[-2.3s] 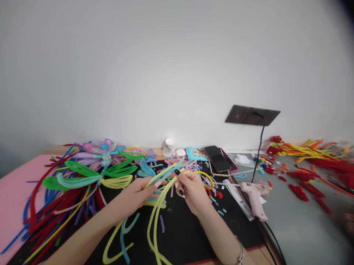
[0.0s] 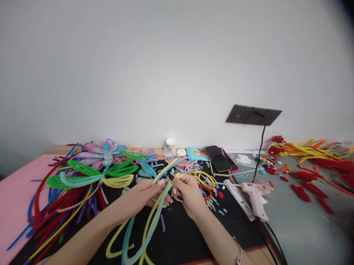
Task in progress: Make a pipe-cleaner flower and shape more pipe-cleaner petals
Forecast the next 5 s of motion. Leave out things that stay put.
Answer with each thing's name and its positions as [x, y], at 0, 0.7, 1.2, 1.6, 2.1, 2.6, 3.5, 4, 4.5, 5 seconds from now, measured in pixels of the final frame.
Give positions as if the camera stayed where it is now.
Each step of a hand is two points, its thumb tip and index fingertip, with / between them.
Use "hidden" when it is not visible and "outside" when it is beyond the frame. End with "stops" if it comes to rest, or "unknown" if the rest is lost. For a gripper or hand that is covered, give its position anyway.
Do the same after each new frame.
left hand: [166, 179]/[170, 193] [170, 184]/[166, 199] [171, 183]/[172, 194] [172, 184]/[172, 196] [173, 186]/[173, 199] [169, 189]/[172, 201] [165, 199]/[168, 214] [162, 185]/[168, 192] [174, 184]/[179, 192] [172, 179]/[179, 190]
right hand: [173, 176]/[176, 189] [176, 173]/[174, 185] [175, 174]/[180, 182] [173, 175]/[177, 182] [175, 176]/[177, 181] [183, 169]/[185, 176] stops

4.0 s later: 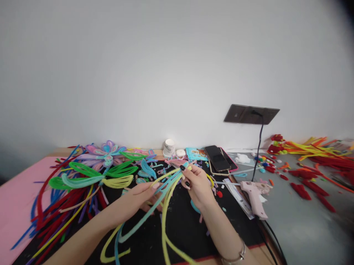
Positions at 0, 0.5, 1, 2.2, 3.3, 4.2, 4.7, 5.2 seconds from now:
yellow and light-blue pipe-cleaner bunch: [154, 208] [153, 211] [150, 210] [144, 206] [147, 203] [150, 196] [157, 168] [156, 170]
left hand: [160, 184]/[167, 191] [172, 183]/[177, 191] [170, 178]/[177, 188] [164, 181]/[165, 194] [168, 190]/[166, 200] [167, 185]/[158, 198] [155, 155]/[143, 164] [160, 146]/[157, 154]
right hand: [182, 169]/[187, 176] [180, 169]/[184, 178] [182, 169]/[185, 176] [180, 169]/[184, 176] [177, 172]/[180, 178] [190, 164]/[193, 171] [185, 173]/[183, 177] [172, 187]/[166, 188]

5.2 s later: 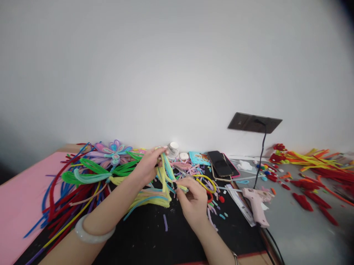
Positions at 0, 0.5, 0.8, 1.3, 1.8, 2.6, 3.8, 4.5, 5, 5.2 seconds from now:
yellow and light-blue pipe-cleaner bunch: [165, 171] [152, 185] [151, 205] [155, 206] [154, 195] [151, 183] [161, 187] [162, 189] [160, 180] [150, 173]
scissors with red and yellow handles: [205, 183] [205, 183] [205, 183] [205, 183] [199, 185] [215, 185] [195, 209] [189, 210] [205, 195] [201, 185]
left hand: [169, 148]/[166, 155] [165, 148]/[157, 157] [172, 157]/[181, 165] [177, 170]/[180, 176] [165, 177]/[160, 192] [156, 175]/[155, 188] [162, 186]/[159, 196] [161, 189]/[160, 197] [157, 181]/[154, 191] [152, 175]/[150, 180]
right hand: [179, 188]/[174, 188] [198, 172]/[189, 170] [175, 174]/[178, 174] [180, 174]/[184, 179] [205, 180]/[205, 179] [213, 199]/[209, 196] [196, 199]/[175, 236] [192, 223]/[166, 226] [200, 190]/[204, 210] [203, 185]/[208, 188]

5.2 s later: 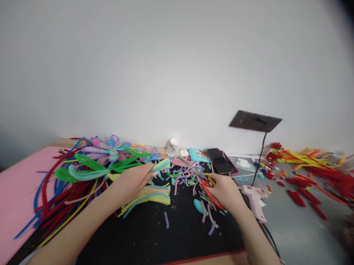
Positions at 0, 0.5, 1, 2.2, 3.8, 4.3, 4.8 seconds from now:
yellow and light-blue pipe-cleaner bunch: [152, 170] [161, 193] [162, 196] [149, 201] [134, 201] [111, 205] [114, 207]
stack of short pastel pipe cleaners: [147, 197] [147, 197] [146, 197] [142, 208] [127, 208] [104, 212] [108, 213]
green, blue and yellow looped petals: [105, 171] [105, 171] [105, 171] [105, 171] [105, 171] [85, 170] [73, 186]
pile of red, blue and purple pipe cleaners: [67, 199] [67, 199] [67, 199] [67, 199] hidden [18, 212] [14, 217]
left hand: [154, 172]/[152, 177] [158, 201]/[162, 192] [152, 196]/[158, 196] [136, 201]/[146, 199] unknown
right hand: [205, 182]/[210, 186] [202, 176]/[203, 173] [202, 171]/[199, 170] [156, 201]/[153, 198] [154, 198]/[150, 194] [115, 217]/[128, 196] [125, 214]/[128, 197]

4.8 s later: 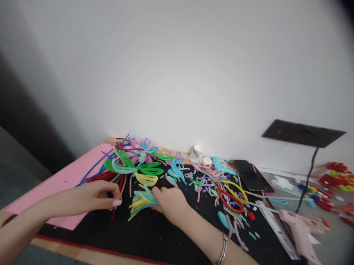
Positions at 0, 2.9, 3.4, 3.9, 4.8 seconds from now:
yellow and light-blue pipe-cleaner bunch: [146, 199] [138, 198] [143, 197] stops
stack of short pastel pipe cleaners: [145, 202] [137, 200] [144, 199] stops
long pale pink pipe cleaners: hidden hidden [192, 167] [193, 207] [176, 205]
right hand: [153, 208]/[156, 194] [143, 206]/[151, 186] [203, 168]/[180, 165] [204, 164]/[203, 178] [202, 168]/[202, 177]

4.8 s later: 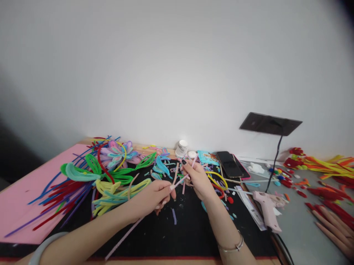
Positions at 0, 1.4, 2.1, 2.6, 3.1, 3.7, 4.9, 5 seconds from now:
long pale pink pipe cleaners: [158, 200] [164, 203] [165, 202] [164, 202] [173, 208] [182, 206] [171, 207] [171, 208]
single yellow pipe cleaner: [124, 152] [124, 152] [125, 156] [117, 135] [178, 160] [180, 184] [178, 188] [178, 192]
left hand: [178, 186]/[175, 198] [180, 182]/[173, 196] [131, 145]/[125, 149] [121, 133]/[119, 137] [176, 193]/[173, 203] [167, 202]/[164, 208] [179, 202]/[175, 219] [176, 203]/[173, 220]
right hand: [183, 162]/[184, 170] [174, 172]/[176, 184] [187, 162]/[186, 171] [187, 162]/[186, 170] [183, 166]/[178, 170] [179, 168]/[180, 172] [180, 168]/[180, 179] [181, 166]/[183, 178]

